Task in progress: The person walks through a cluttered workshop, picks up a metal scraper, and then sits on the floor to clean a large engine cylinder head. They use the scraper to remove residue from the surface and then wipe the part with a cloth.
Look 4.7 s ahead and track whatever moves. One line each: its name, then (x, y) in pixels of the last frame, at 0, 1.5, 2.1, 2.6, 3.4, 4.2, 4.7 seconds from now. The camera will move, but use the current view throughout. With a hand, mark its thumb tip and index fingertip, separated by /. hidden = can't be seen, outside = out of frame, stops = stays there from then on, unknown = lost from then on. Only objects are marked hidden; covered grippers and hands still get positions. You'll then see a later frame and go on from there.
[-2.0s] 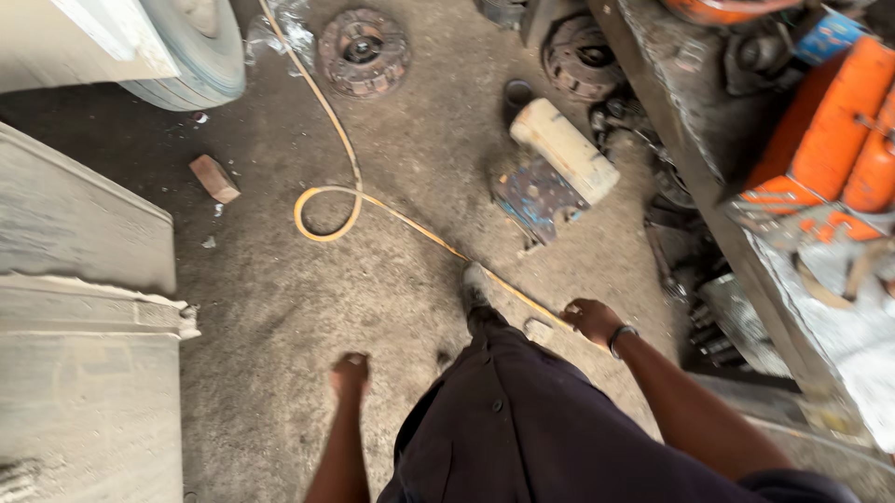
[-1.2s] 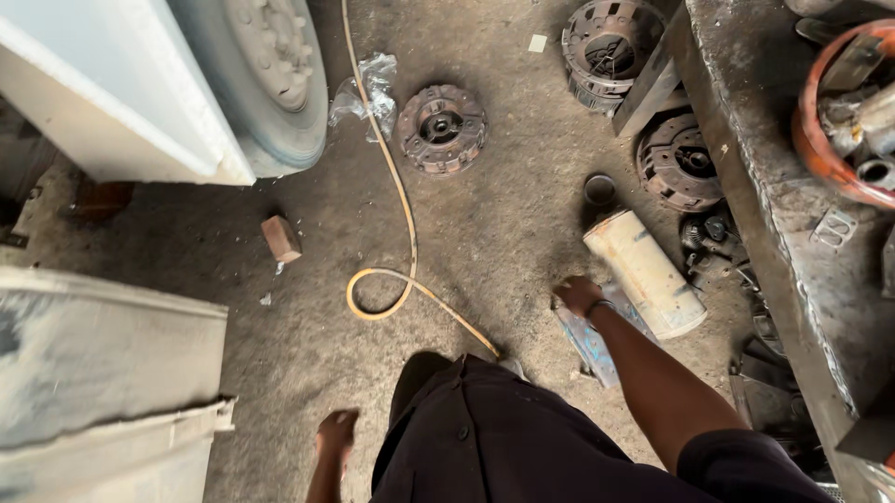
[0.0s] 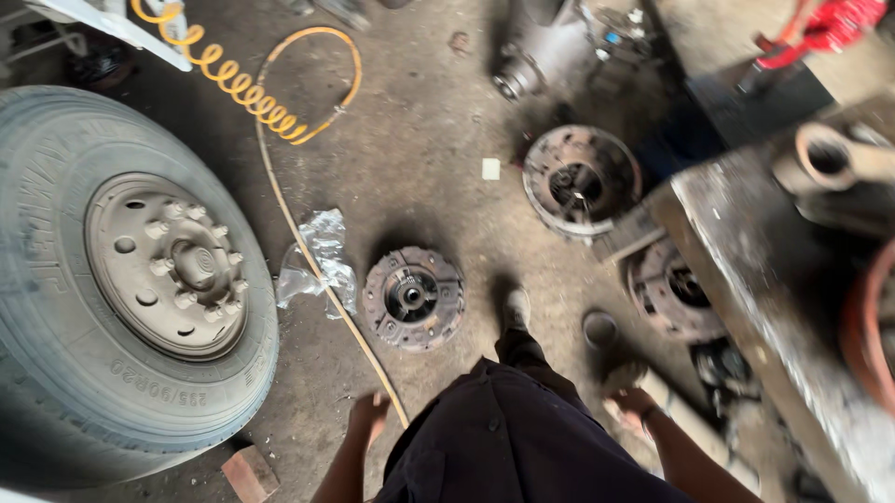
left hand: (392, 394)/(382, 399) (499, 146)/(491, 149) (481, 177)/(474, 182) (427, 200)/(421, 204) (385, 131)/(385, 139) (343, 80)/(343, 94) outside
right hand: (600, 405)/(595, 392) (610, 300)/(610, 316) (639, 317)/(639, 331) (614, 295)/(610, 303) (589, 137)/(588, 138) (510, 38)/(513, 44) outside

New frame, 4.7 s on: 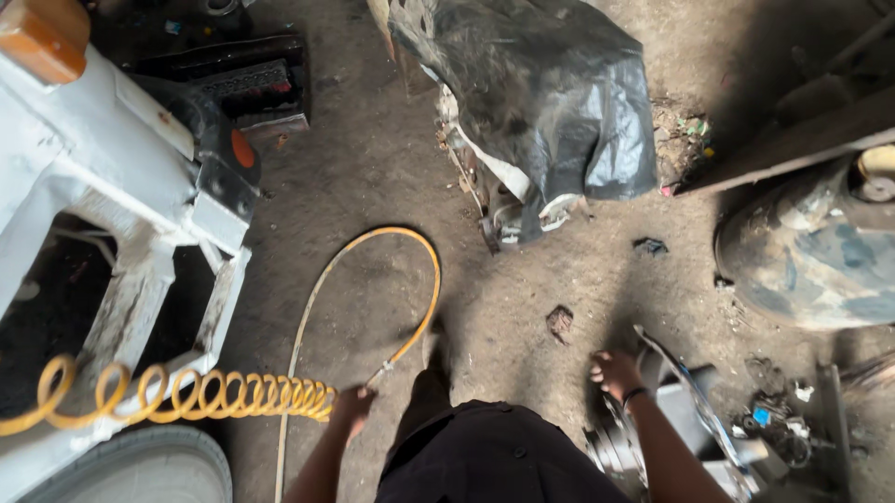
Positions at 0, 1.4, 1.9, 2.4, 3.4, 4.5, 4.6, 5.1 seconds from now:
left hand: (380, 389)/(373, 390) (293, 167)/(290, 179) (289, 117)/(286, 130) (220, 36)/(223, 48) outside outside outside outside
right hand: (590, 360)/(584, 354) (414, 63)/(419, 67) (395, 65)/(405, 71) outside outside outside outside outside

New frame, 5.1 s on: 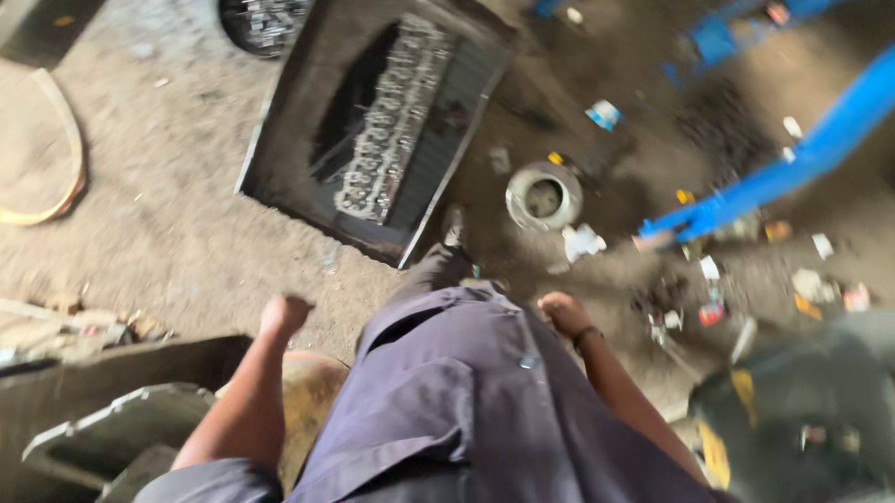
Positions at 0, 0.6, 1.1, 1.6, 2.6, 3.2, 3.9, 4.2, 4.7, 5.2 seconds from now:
left hand: (320, 303)/(309, 301) (357, 167)/(352, 167) (340, 358)/(342, 362) (453, 331)/(453, 337) (279, 391)/(280, 391) (59, 460)/(61, 459) outside outside outside outside
right hand: (542, 298)/(539, 302) (605, 188)/(609, 195) (493, 116)/(500, 111) (409, 118)/(415, 114) (315, 194)/(327, 187) (167, 204)/(176, 185) outside outside outside outside

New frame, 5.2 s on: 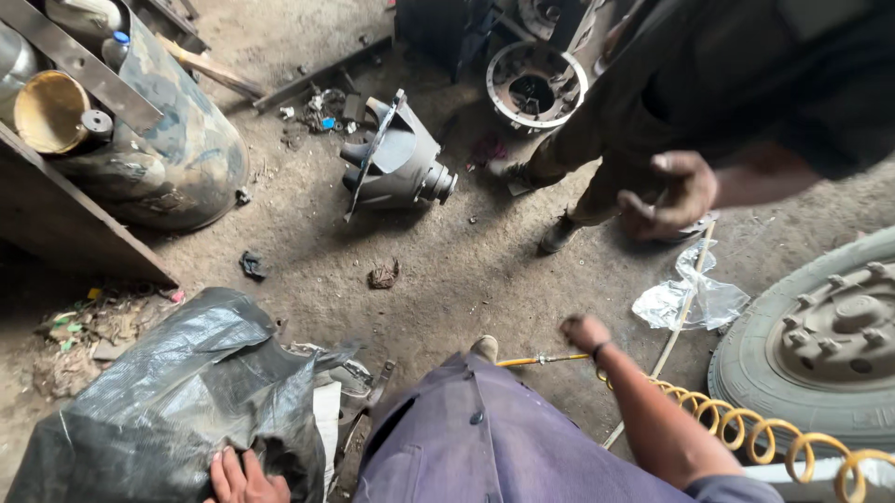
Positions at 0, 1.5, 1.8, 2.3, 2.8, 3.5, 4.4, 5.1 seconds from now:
left hand: (276, 475)/(248, 451) (235, 178)/(230, 182) (148, 114)/(146, 117) (137, 120)/(137, 123) (157, 119)/(150, 139) outside outside outside
right hand: (557, 327)/(560, 333) (430, 125)/(441, 130) (373, 123)/(384, 132) (304, 68)/(316, 77) outside outside outside outside

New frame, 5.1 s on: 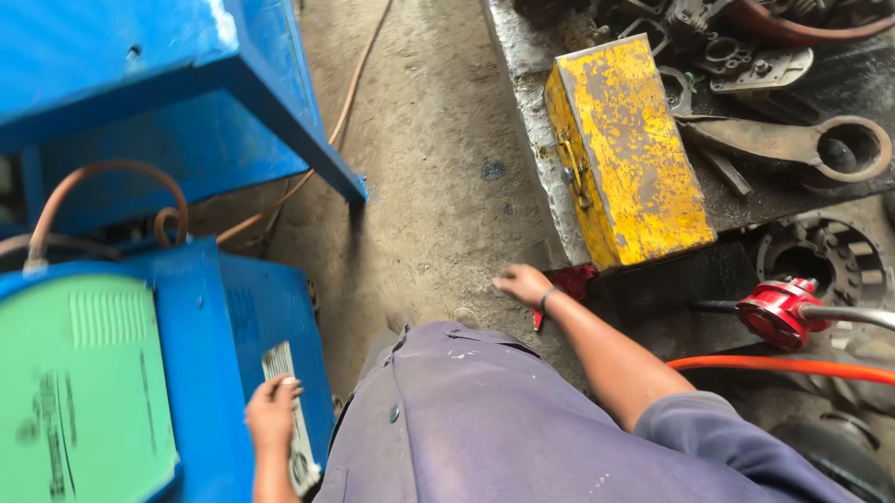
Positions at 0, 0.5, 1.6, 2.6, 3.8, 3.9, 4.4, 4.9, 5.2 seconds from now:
long metal scraper tool: hidden hidden hidden hidden (579, 53) (563, 74) (483, 118) (433, 193) (402, 240)
left hand: (289, 379)/(288, 374) (251, 119)/(250, 109) (236, 10)/(229, 22) outside outside outside outside outside (431, 33)/(427, 37)
right hand: (496, 283)/(505, 281) (502, 216)/(504, 227) (541, 20)/(545, 31) (545, 16)/(539, 19) (549, 61)/(548, 60) (536, 79)/(534, 78) (472, 132)/(466, 134) (394, 224)/(396, 231) (418, 274)/(419, 277)

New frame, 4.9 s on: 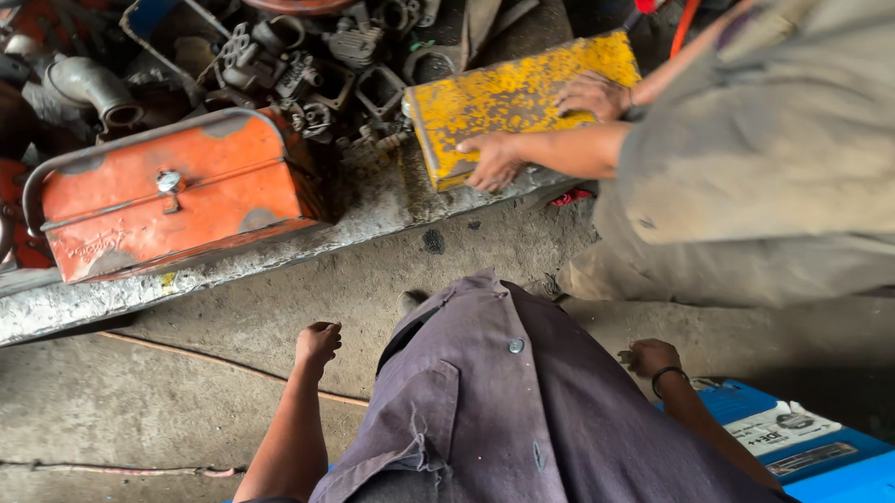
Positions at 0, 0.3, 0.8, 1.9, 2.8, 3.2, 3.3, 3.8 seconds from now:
long metal scraper tool: (596, 308) (647, 338) (732, 387) outside outside outside outside hidden
left hand: (340, 325)/(339, 327) (392, 321)/(389, 325) (440, 248)/(435, 250) (642, 328)/(628, 315) (742, 238)/(731, 245) (797, 155)/(776, 169) (837, 107)/(809, 116) outside
right hand: (619, 347)/(620, 344) (668, 319)/(665, 318) (821, 412)/(793, 406) outside outside outside outside outside

